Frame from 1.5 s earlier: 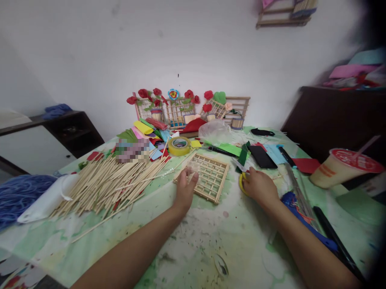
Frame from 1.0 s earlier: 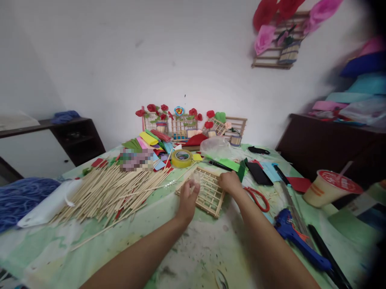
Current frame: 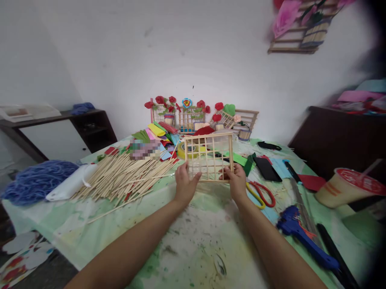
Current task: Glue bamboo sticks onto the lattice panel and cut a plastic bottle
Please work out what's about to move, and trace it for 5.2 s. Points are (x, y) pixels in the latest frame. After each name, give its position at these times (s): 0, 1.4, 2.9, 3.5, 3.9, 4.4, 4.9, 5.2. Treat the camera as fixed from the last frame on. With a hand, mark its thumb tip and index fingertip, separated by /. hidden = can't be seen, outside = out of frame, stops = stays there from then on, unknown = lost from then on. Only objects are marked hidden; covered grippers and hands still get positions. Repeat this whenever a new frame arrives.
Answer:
left hand: (200, 172)/(189, 163) (204, 175)/(191, 162) (204, 175)/(191, 169) (206, 176)/(192, 171) (208, 178)/(194, 170) stops
right hand: (226, 166)/(229, 167) (231, 167)/(234, 168) (232, 164)/(238, 165) stops

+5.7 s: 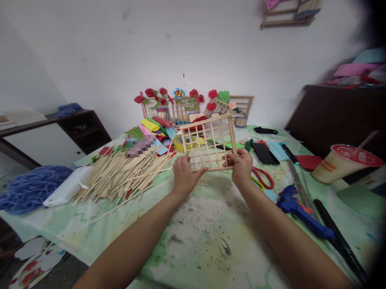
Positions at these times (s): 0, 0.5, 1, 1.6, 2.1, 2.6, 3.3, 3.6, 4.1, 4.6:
bamboo lattice panel: (209, 144) (210, 146) (214, 155) (212, 159) stops
scissors with yellow and red handles: (259, 177) (259, 177) (259, 177) (259, 177) (246, 173) (252, 175) (243, 188) (237, 193) (239, 190) (234, 198)
small clear plastic piece: (198, 161) (194, 163) (197, 163) (211, 176) (211, 187) (209, 186) (218, 201) (214, 204) (208, 189) (201, 179)
left hand: (206, 168)/(191, 160) (200, 163)/(189, 159) (204, 165)/(195, 162) (209, 176)/(209, 177) (214, 188)/(210, 185) (212, 184)/(207, 184) (218, 193)/(217, 195) (219, 196)/(217, 187) (219, 196)/(211, 183) (205, 177)/(204, 171)
right hand: (229, 152)/(235, 152) (229, 153)/(234, 153) (227, 155)/(230, 156) (216, 171)/(215, 178) (250, 178)/(249, 172) (258, 180)/(260, 175) (227, 197)/(241, 185) (224, 203)/(238, 189) (227, 197)/(238, 175) (227, 204)/(228, 187)

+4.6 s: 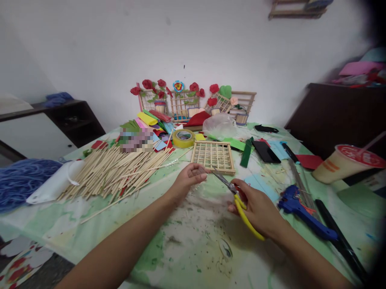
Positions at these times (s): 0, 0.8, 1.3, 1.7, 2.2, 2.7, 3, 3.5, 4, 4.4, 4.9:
scissors with yellow and red handles: (238, 198) (233, 203) stops
right hand: (229, 204)/(230, 186) (228, 209)/(225, 192) (227, 209)/(225, 196) (224, 208)/(228, 207) (225, 209)/(231, 210) (225, 207)/(232, 210) (225, 207)/(231, 209) (226, 206)/(232, 207) (228, 207)/(236, 210) stops

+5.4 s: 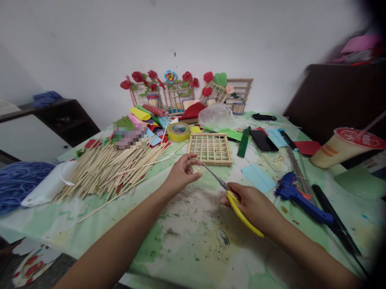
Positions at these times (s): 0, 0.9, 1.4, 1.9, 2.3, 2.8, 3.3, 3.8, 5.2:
scissors with yellow and red handles: (230, 194) (229, 194) (229, 196) (229, 196) (234, 188) (242, 185) (243, 188) (237, 184) (247, 185)
small clear plastic piece: (197, 168) (199, 169) (200, 170) (200, 174) (205, 184) (215, 191) (189, 164) (174, 147) (217, 194)
left hand: (205, 173)/(198, 157) (204, 171)/(200, 167) (208, 175)/(201, 172) (210, 181)/(204, 177) (214, 182)/(208, 180) (216, 183)/(217, 180) (193, 167)/(192, 156) (178, 152)/(173, 144) (223, 201)/(214, 174)
right hand: (224, 198)/(231, 201) (224, 199)/(230, 201) (223, 199)/(229, 201) (223, 199)/(229, 200) (225, 190)/(228, 190) (225, 191)/(229, 175) (237, 185)/(236, 171) (234, 185)/(236, 169) (228, 190)/(233, 175)

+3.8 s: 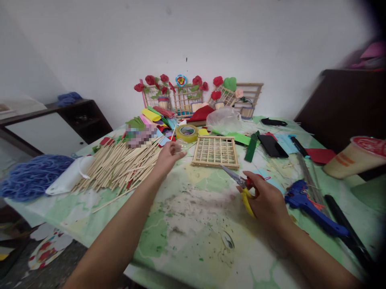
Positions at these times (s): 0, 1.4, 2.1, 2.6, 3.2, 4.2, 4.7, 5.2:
scissors with yellow and red handles: (244, 188) (255, 190) (241, 196) (239, 198) (239, 199) stops
small clear plastic piece: (182, 149) (223, 196) (205, 178) (206, 178) (206, 178) (202, 178) (203, 174) (204, 175)
left hand: (186, 153)/(182, 146) (230, 204)/(221, 177) (210, 169)/(212, 168) (211, 172)/(212, 168) (210, 172)/(212, 166) (209, 170)/(210, 166) (213, 177)/(209, 168) (213, 179)/(208, 169)
right hand: (241, 189)/(243, 173) (235, 193)/(240, 178) (234, 199)/(233, 186) (228, 202)/(230, 188) (228, 202)/(230, 188) (230, 202)/(239, 207) stops

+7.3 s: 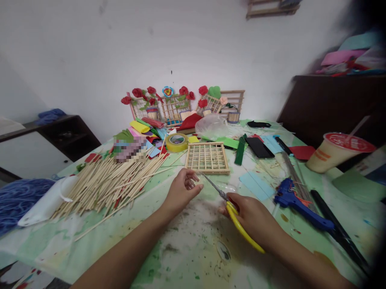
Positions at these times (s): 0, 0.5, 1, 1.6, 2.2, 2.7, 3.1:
scissors with yellow and red handles: (229, 206) (229, 206) (229, 206) (228, 206) (242, 184) (257, 174) (228, 202)
small clear plastic piece: (194, 182) (195, 185) (197, 187) (194, 182) (191, 177) (193, 179) (183, 174)
left hand: (202, 184)/(195, 175) (205, 189)/(198, 177) (205, 191)/(200, 178) (207, 203)/(209, 194) (198, 175)/(191, 173) (195, 174)/(191, 173) (183, 170)/(183, 167)
right hand: (224, 207)/(232, 212) (223, 207)/(230, 210) (224, 207)/(226, 206) (223, 207)/(229, 212) (239, 186)/(244, 177) (260, 180)/(264, 168) (238, 209)/(231, 188)

